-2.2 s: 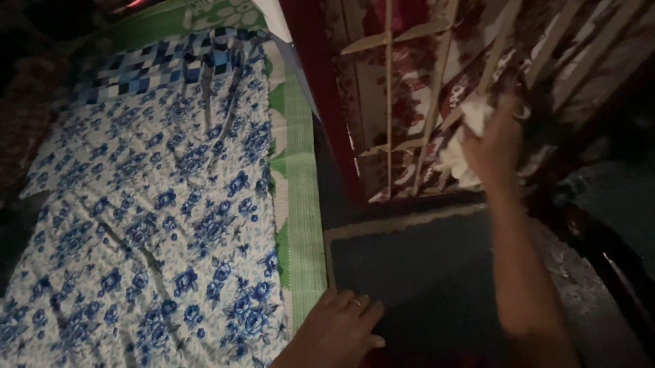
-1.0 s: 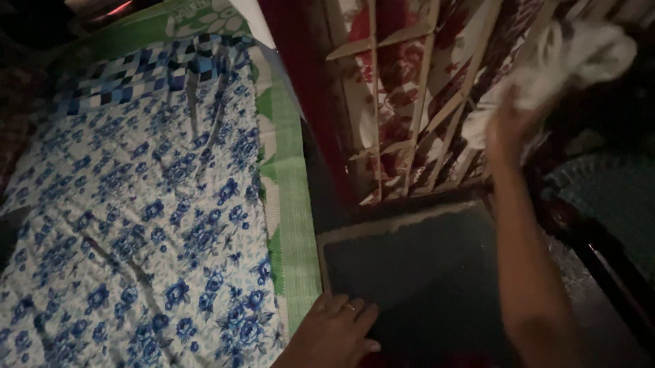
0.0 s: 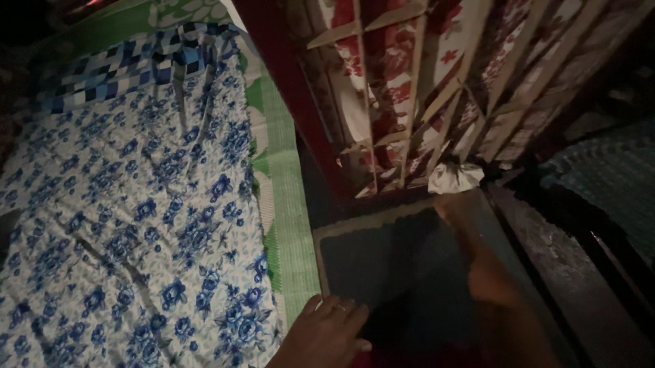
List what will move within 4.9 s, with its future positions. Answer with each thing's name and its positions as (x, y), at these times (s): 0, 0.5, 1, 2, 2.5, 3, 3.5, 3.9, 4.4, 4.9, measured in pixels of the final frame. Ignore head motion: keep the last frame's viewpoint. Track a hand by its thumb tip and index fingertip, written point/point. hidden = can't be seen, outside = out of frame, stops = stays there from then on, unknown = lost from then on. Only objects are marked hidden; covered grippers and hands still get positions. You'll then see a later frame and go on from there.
white cleaning cloth: (455, 178) (476, 146) (454, 176) (567, 66) (535, 129) (503, 155) (513, 156) (479, 172) (596, 79) (620, 35)
red-framed grille door with floral curtain: (466, 57) (466, 57) (466, 57) (466, 57) (466, 57) (466, 57) (466, 57) (466, 57) (466, 57) (447, 1)
left hand: (367, 353)/(361, 312) (371, 349)/(364, 309) (372, 349)/(364, 310) (367, 348)/(360, 310) (370, 348)/(363, 311) (368, 350)/(360, 312) (372, 350)/(364, 313) (370, 350)/(363, 312) (357, 194)/(326, 161) (351, 135)/(316, 120)
right hand: (442, 181)/(450, 170) (460, 149)/(471, 135) (442, 176)/(446, 173) (522, 64)/(513, 68) (497, 123)/(506, 117) (469, 157)/(483, 148) (484, 151)/(507, 138) (469, 179)/(491, 162) (568, 110)/(648, 78) (582, 51)/outside

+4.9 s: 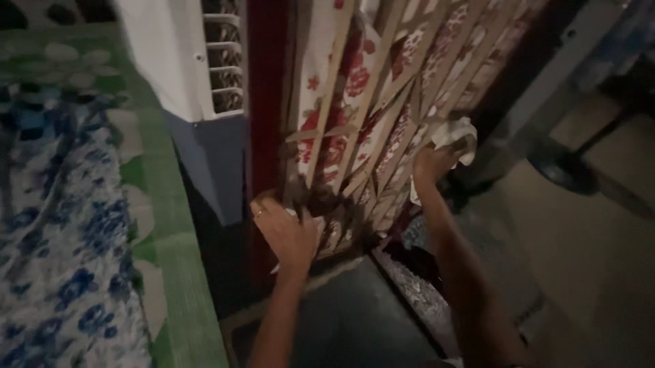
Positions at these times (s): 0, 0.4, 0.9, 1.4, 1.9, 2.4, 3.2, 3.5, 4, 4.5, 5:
white cleaning cloth: (452, 141) (455, 115) (509, 18) (456, 135) (485, 65) (469, 111) (461, 131) (427, 189) (452, 144) (414, 215) (443, 167)
red-framed grille door with floral curtain: (370, 118) (391, 103) (368, 122) (365, 121) (375, 118) (374, 118) (364, 128) (362, 130) (357, 130) (361, 128) (366, 124)
left hand: (302, 207)/(271, 195) (298, 199)/(277, 186) (247, 185)/(202, 198) (248, 206)/(218, 191) (261, 205)/(238, 196) (256, 212)/(235, 196) (250, 216)/(221, 199) (249, 215)/(225, 200) (247, 215)/(214, 198) (238, 212)/(217, 196) (250, 214)/(221, 193)
right hand: (436, 148)/(471, 138) (442, 121)/(473, 113) (489, 25)/(527, 3) (449, 134)/(470, 128) (467, 76)/(503, 66) (456, 122)/(483, 105) (451, 136)/(476, 122) (419, 190)/(438, 177) (445, 149)/(466, 135) (415, 211)/(428, 206) (437, 172)/(459, 162)

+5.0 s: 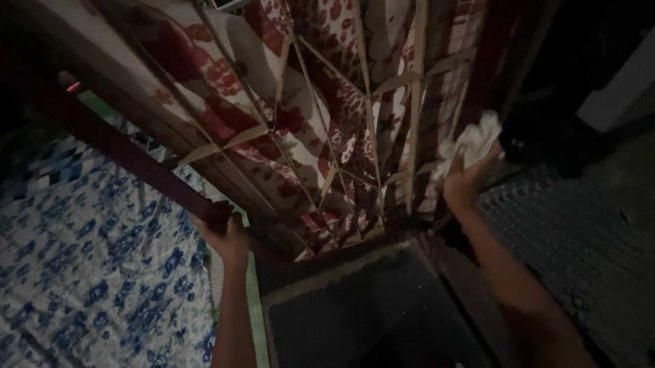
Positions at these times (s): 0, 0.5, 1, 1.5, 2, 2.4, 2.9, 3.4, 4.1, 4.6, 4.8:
white cleaning cloth: (471, 143) (445, 215) (496, 122) (465, 174) (467, 140) (449, 193) (455, 162) (431, 180) (435, 165) (441, 137) (455, 116)
red-framed grille door with floral curtain: (318, 112) (322, 110) (321, 105) (326, 108) (322, 107) (321, 104) (334, 100) (334, 100) (333, 102) (335, 105) (330, 101)
right hand: (462, 150)/(495, 135) (447, 211)/(460, 206) (501, 124)/(499, 113) (456, 174)/(475, 162) (436, 163)/(465, 144) (433, 205)/(457, 191) (438, 184)/(449, 161) (422, 191)/(433, 160) (429, 187)/(441, 173) (430, 153)/(447, 115) (442, 129)/(434, 107)

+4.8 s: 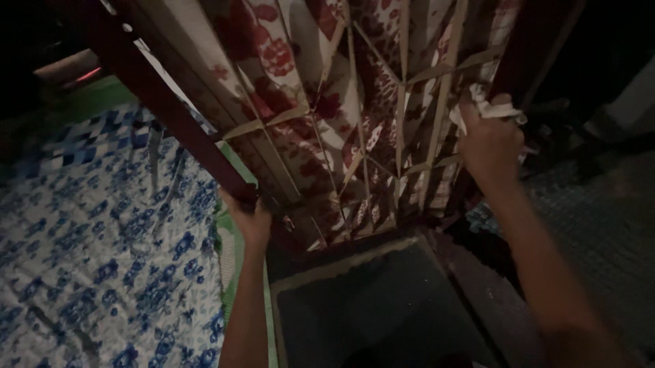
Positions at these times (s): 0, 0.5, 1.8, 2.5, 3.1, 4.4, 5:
white cleaning cloth: (485, 112) (465, 149) (513, 124) (461, 212) (480, 162) (445, 190) (443, 210)
right hand: (470, 125)/(465, 103) (458, 165)/(456, 137) (493, 143)/(531, 122) (446, 217)/(465, 200) (446, 179)/(480, 161) (436, 190)/(447, 175) (437, 226)/(439, 219)

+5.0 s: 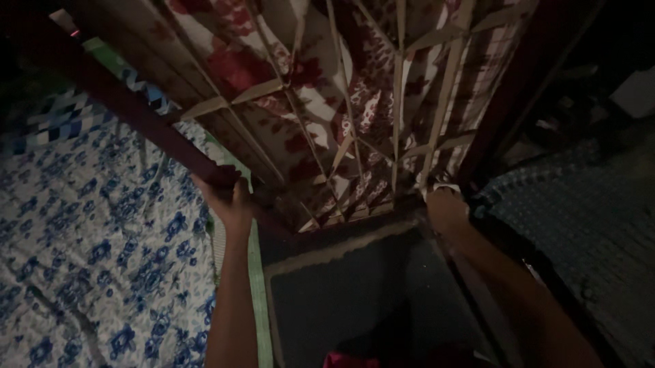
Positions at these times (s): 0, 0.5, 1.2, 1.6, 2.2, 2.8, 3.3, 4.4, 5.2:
white cleaning cloth: (442, 191) (440, 201) (434, 149) (456, 146) (436, 144) (440, 156) (448, 150) (442, 191) (446, 190)
red-framed grille door with floral curtain: (343, 72) (349, 70) (352, 68) (352, 76) (351, 69) (353, 70) (353, 73) (356, 75) (369, 73)
left hand: (235, 177)/(198, 162) (238, 178)/(195, 161) (238, 176)/(196, 163) (239, 177)/(199, 159) (235, 176)/(191, 165) (237, 175)/(198, 158) (242, 178)/(197, 162) (243, 180)/(198, 165) (251, 180)/(208, 164)
right hand: (435, 209)/(438, 201) (427, 208)/(435, 214) (434, 160)/(438, 146) (448, 154)/(453, 135) (445, 150)/(444, 128) (446, 146)/(448, 126) (451, 165)/(444, 147) (449, 210)/(444, 201) (447, 209)/(447, 202)

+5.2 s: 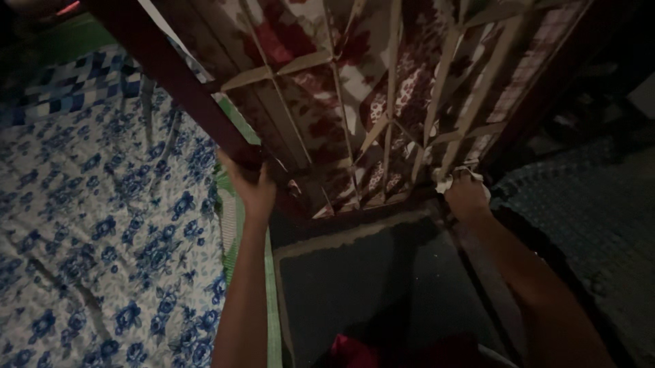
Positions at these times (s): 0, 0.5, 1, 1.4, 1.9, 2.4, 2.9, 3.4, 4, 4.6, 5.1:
white cleaning cloth: (458, 182) (460, 160) (471, 138) (466, 140) (470, 183) outside (518, 124) (538, 100) (483, 180) (478, 189) (377, 223)
red-framed grille door with floral curtain: (392, 55) (389, 51) (393, 50) (390, 50) (385, 44) (377, 43) (373, 50) (368, 51) (361, 48) (370, 59) (388, 59)
left hand: (262, 163)/(219, 145) (260, 159)/(218, 139) (264, 160)/(221, 143) (263, 160)/(219, 142) (261, 164)/(225, 140) (256, 162)/(213, 146) (251, 161)/(207, 143) (250, 163)/(206, 143) (248, 162)/(206, 146) (248, 163)/(207, 144) (253, 162)/(211, 147)
right hand: (459, 201)/(458, 194) (466, 177)/(461, 154) (452, 149)/(457, 123) (447, 170)/(448, 149) (464, 169)/(461, 142) (595, 30)/outside (485, 129)/(505, 114) (520, 107)/(532, 97) (462, 186)/(479, 203) (451, 197)/(460, 210) (376, 215)/(377, 225)

